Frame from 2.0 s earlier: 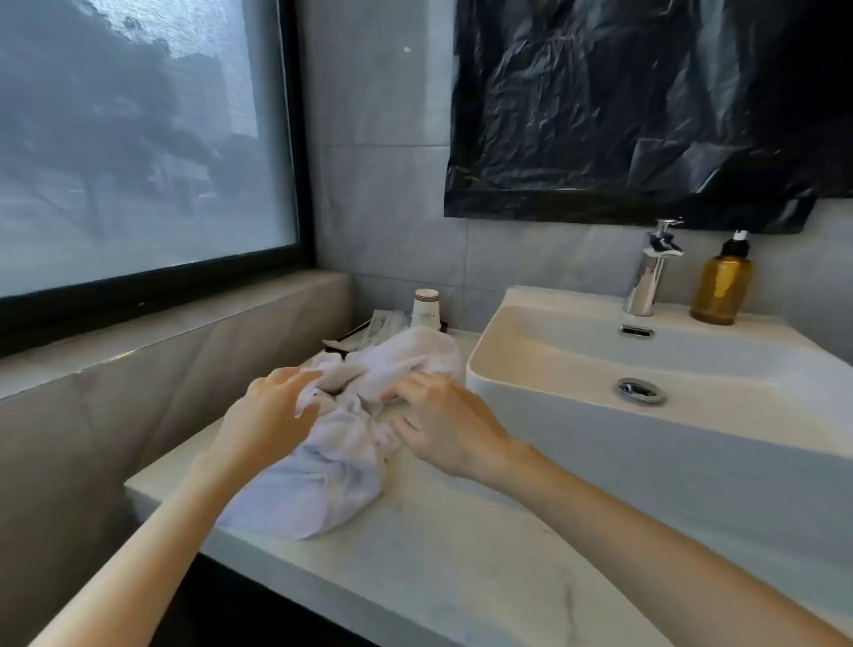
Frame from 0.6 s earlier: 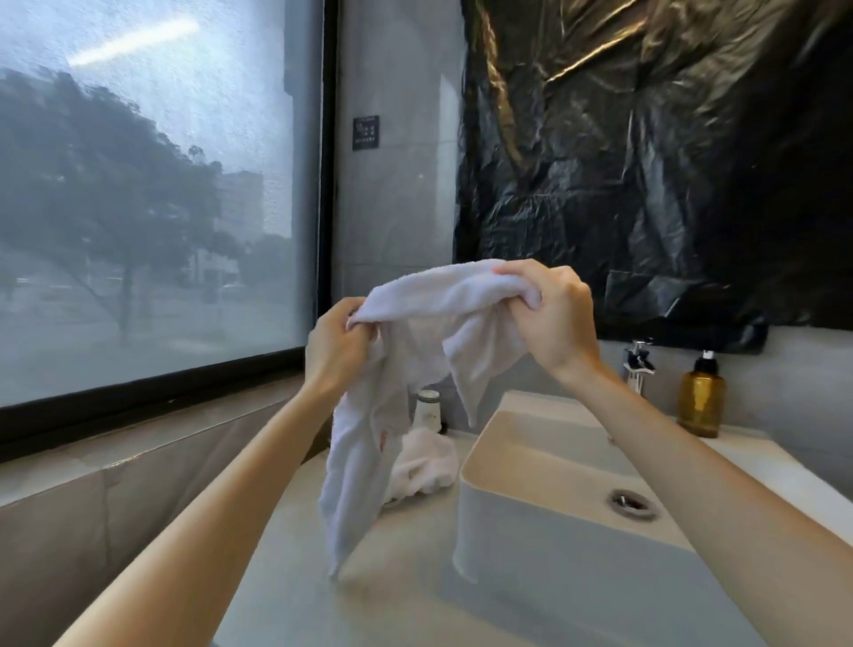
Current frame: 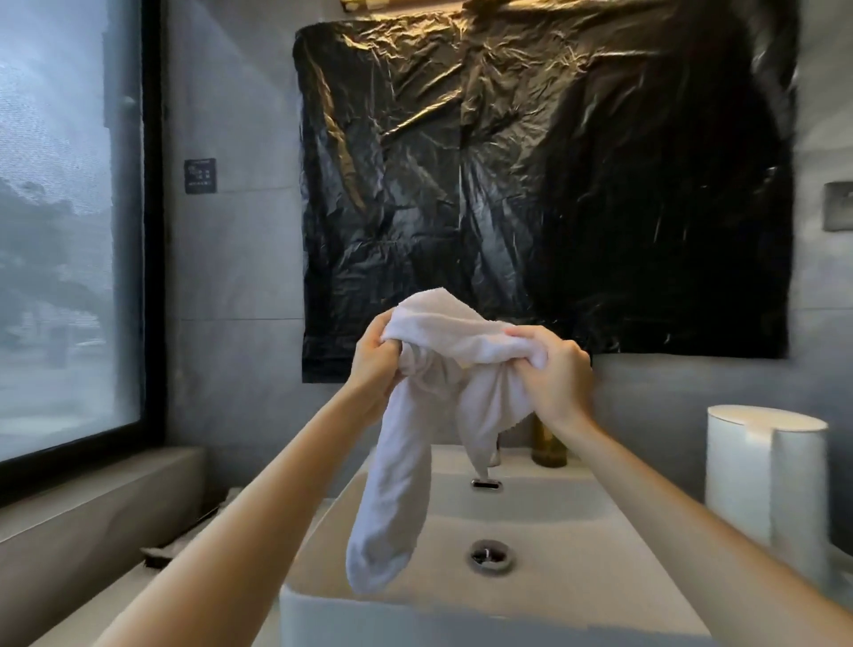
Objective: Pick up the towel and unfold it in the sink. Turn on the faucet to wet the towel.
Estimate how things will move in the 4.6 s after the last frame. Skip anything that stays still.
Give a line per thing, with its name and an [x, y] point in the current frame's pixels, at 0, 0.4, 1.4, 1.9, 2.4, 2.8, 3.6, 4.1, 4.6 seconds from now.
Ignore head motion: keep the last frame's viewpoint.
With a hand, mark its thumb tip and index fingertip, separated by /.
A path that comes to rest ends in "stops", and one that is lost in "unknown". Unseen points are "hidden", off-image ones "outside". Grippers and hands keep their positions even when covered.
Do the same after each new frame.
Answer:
white towel: [429, 380] [520, 516] [497, 543] [498, 552] [497, 548] [501, 546] [515, 537] [522, 517] [520, 515]
left hand: [397, 343]/[413, 312] [444, 437]/[457, 447] [470, 457]/[482, 453] [471, 456]/[476, 455] [471, 458]/[480, 451] [475, 453]/[482, 446] [501, 495]/[481, 483] [445, 445]/[453, 444] [489, 478]/[486, 458]
right hand: [516, 343]/[505, 325] [566, 450]/[560, 468] [491, 384]/[494, 365] [486, 378]/[488, 371] [489, 369]/[489, 366] [488, 364]/[489, 359] [543, 424]/[534, 421] [573, 443]/[572, 429] [535, 439]/[529, 442]

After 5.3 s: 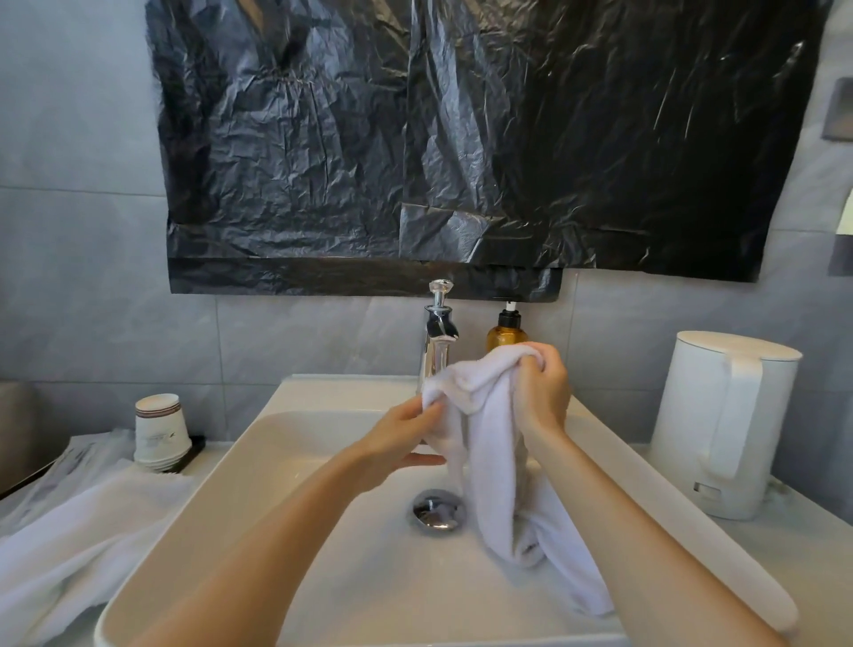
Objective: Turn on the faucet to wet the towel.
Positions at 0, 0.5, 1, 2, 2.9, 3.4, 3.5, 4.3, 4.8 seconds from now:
white towel: [500, 474] [459, 484] [457, 485] [416, 432] [406, 476] [376, 516] [376, 515] [384, 496] [403, 502]
left hand: [445, 401]/[459, 398] [409, 382]/[343, 377] [371, 398]/[376, 382] [412, 428]/[392, 412] [403, 398]/[410, 402] [368, 389]/[374, 377] [382, 393]/[389, 380] [421, 379]/[424, 356] [438, 389]/[443, 366]
right hand: [534, 361]/[519, 344] [436, 384]/[450, 379] [440, 420]/[431, 399] [466, 362]/[457, 346] [495, 368]/[476, 357] [481, 334]/[473, 284] [454, 326]/[435, 271] [434, 408]/[429, 399] [470, 417]/[461, 422]

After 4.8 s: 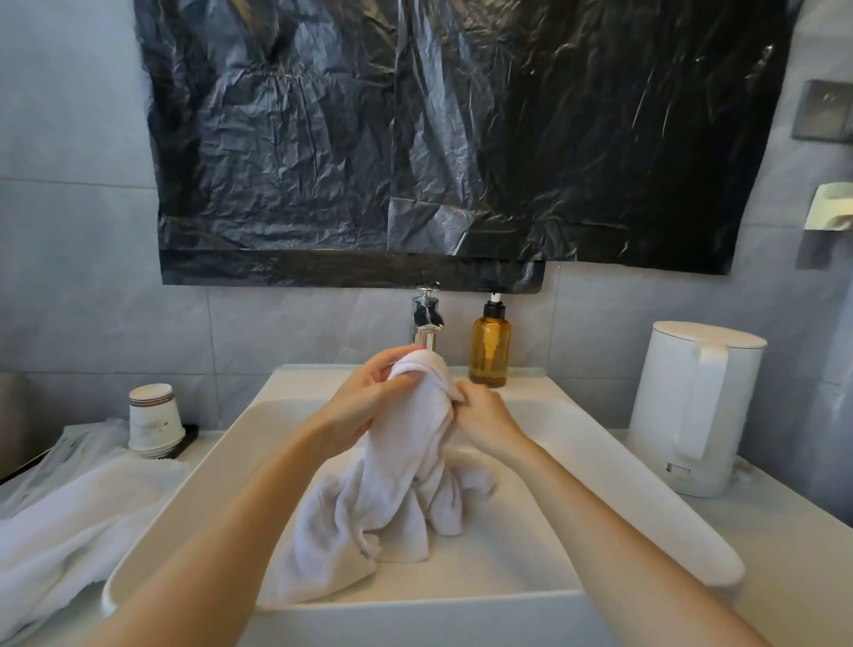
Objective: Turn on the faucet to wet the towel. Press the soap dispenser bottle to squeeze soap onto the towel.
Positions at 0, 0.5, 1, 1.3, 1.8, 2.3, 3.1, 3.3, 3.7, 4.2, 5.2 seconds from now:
white towel: [389, 480] [416, 460] [411, 480] [409, 486] [445, 454] [415, 448] [417, 448] [414, 438] [414, 532] [430, 518] [404, 503]
amber soap pump bottle: [489, 345] [489, 345] [489, 345] [489, 345] [489, 345] [489, 345] [489, 345] [489, 345] [489, 345] [489, 345] [459, 432]
left hand: [423, 375]/[427, 354] [376, 415]/[354, 394] [397, 448]/[387, 404] [369, 492]/[366, 446] [460, 437]/[454, 395] [384, 355]/[403, 353] [348, 390]/[358, 376] [359, 382]/[359, 376] [416, 522]/[441, 500] [430, 475]/[425, 437] [400, 408]/[395, 418]
right hand: [453, 402]/[445, 406] [493, 415]/[486, 414] [453, 437]/[449, 433] [458, 476]/[455, 451] [494, 348]/[486, 351] [427, 433]/[442, 388] [498, 394]/[495, 360] [504, 368]/[494, 357] [511, 494]/[461, 486] [473, 338]/[513, 305] [445, 424]/[473, 349]

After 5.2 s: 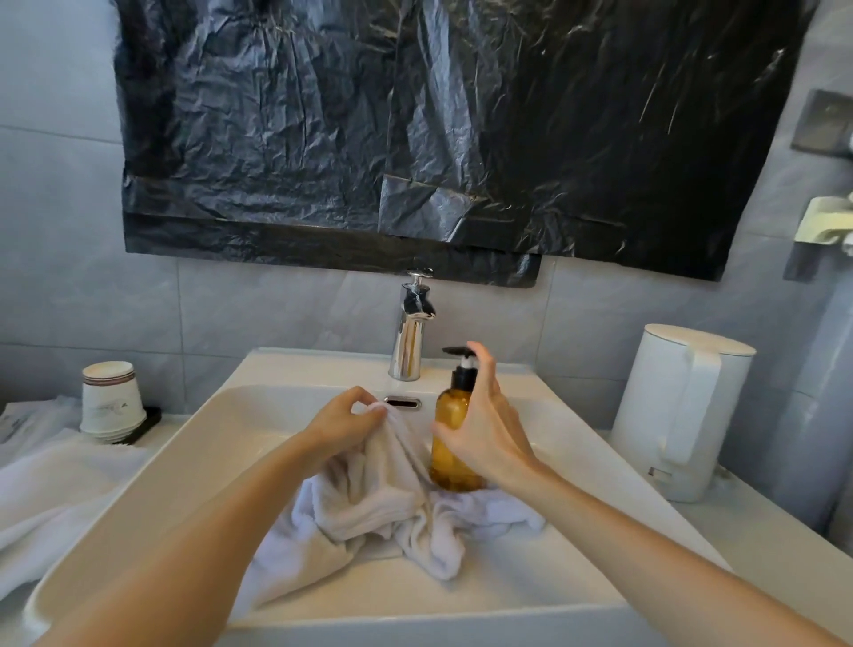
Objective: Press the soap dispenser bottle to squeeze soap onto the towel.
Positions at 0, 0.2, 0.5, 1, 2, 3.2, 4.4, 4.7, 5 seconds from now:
white towel: [382, 500] [374, 500] [373, 501] [376, 503] [362, 507] [378, 498] [410, 510] [435, 504] [449, 495]
amber soap pump bottle: [457, 434] [458, 437] [458, 436] [451, 438] [430, 435] [436, 424] [563, 459] stops
left hand: [383, 400]/[377, 409] [391, 402]/[384, 414] [411, 403]/[407, 409] [401, 406]/[404, 408] [380, 419]/[382, 426] [379, 413]/[386, 422] [468, 481]/[448, 470] [469, 437]/[463, 449] [474, 407]/[467, 418]
right hand: [431, 419]/[465, 341] [428, 431]/[473, 347] [418, 436]/[472, 350] [420, 437]/[460, 350] [411, 444]/[421, 351] [423, 440]/[413, 337] [537, 466]/[527, 372] [532, 464]/[526, 376] [526, 465]/[527, 377]

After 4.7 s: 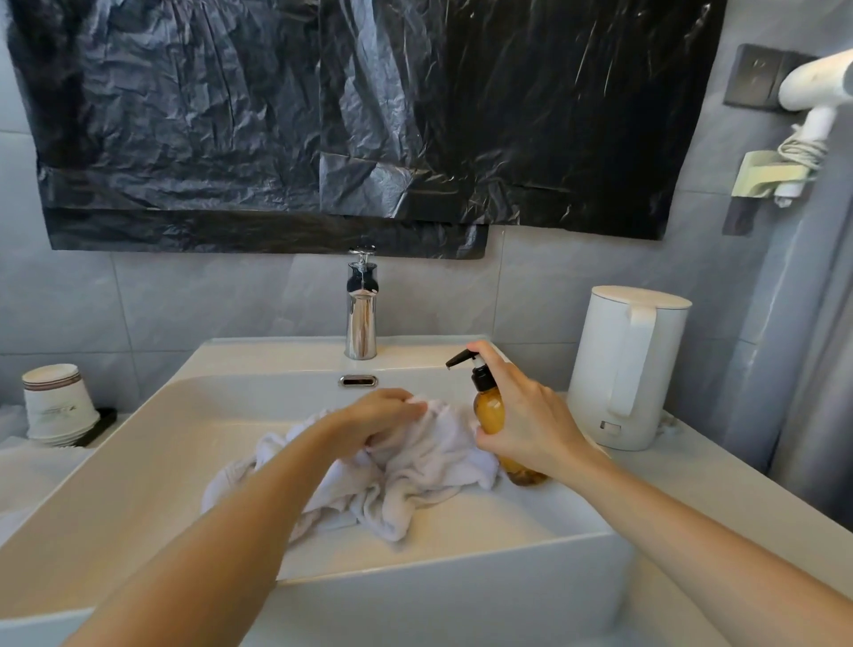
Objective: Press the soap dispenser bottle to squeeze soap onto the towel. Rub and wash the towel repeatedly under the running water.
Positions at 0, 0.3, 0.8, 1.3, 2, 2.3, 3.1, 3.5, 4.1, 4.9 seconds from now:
white towel: [393, 474] [403, 464] [407, 461] [404, 458] [405, 454] [398, 455] [404, 451] [397, 456] [391, 460] [384, 458]
amber soap pump bottle: [498, 420] [499, 419] [499, 419] [498, 419] [501, 416] [500, 418] [501, 420] [505, 415] [457, 319] [433, 307]
left hand: [423, 408]/[418, 420] [425, 378]/[418, 390] [431, 381]/[421, 389] [407, 369]/[418, 387] [393, 357]/[422, 368] [382, 356]/[411, 365] [406, 360]/[422, 373] [389, 355]/[400, 371] [393, 352]/[396, 356] [383, 350]/[388, 355]
right hand: [479, 427]/[469, 344] [475, 429]/[470, 345] [463, 424]/[469, 346] [470, 430]/[472, 343] [468, 425]/[475, 341] [467, 428]/[475, 342] [462, 430]/[478, 340] [475, 423]/[490, 328] [428, 313]/[467, 241] [431, 277]/[451, 257]

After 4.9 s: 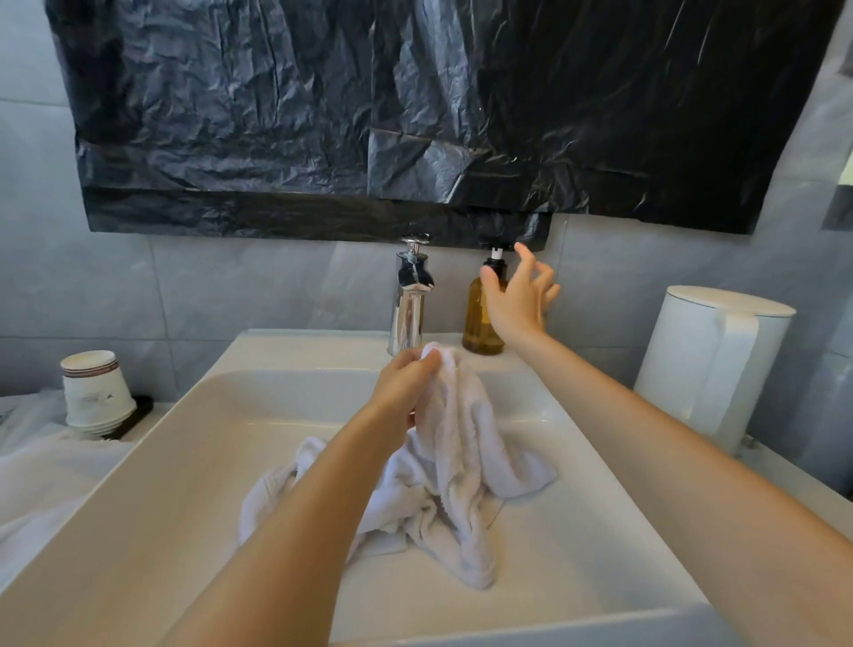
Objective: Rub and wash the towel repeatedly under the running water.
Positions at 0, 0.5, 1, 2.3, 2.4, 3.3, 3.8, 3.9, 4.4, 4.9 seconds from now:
white towel: [433, 474] [416, 472] [383, 471] [416, 474] [411, 479] [399, 486] [398, 482] [409, 473] [410, 473] [402, 479]
left hand: [435, 352]/[438, 356] [422, 325]/[431, 328] [350, 327]/[339, 373] [408, 337]/[434, 364] [401, 333]/[425, 361] [392, 330]/[417, 365] [395, 332]/[413, 359] [406, 331]/[425, 358] [405, 330]/[422, 362] [401, 330]/[411, 361]
right hand: [487, 270]/[510, 248] [461, 309]/[448, 344] [422, 345]/[428, 371] [449, 309]/[431, 342] [433, 319]/[421, 350] [413, 332]/[404, 369] [412, 322]/[401, 359] [438, 311]/[422, 347] [434, 317]/[426, 356] [414, 322]/[421, 362]

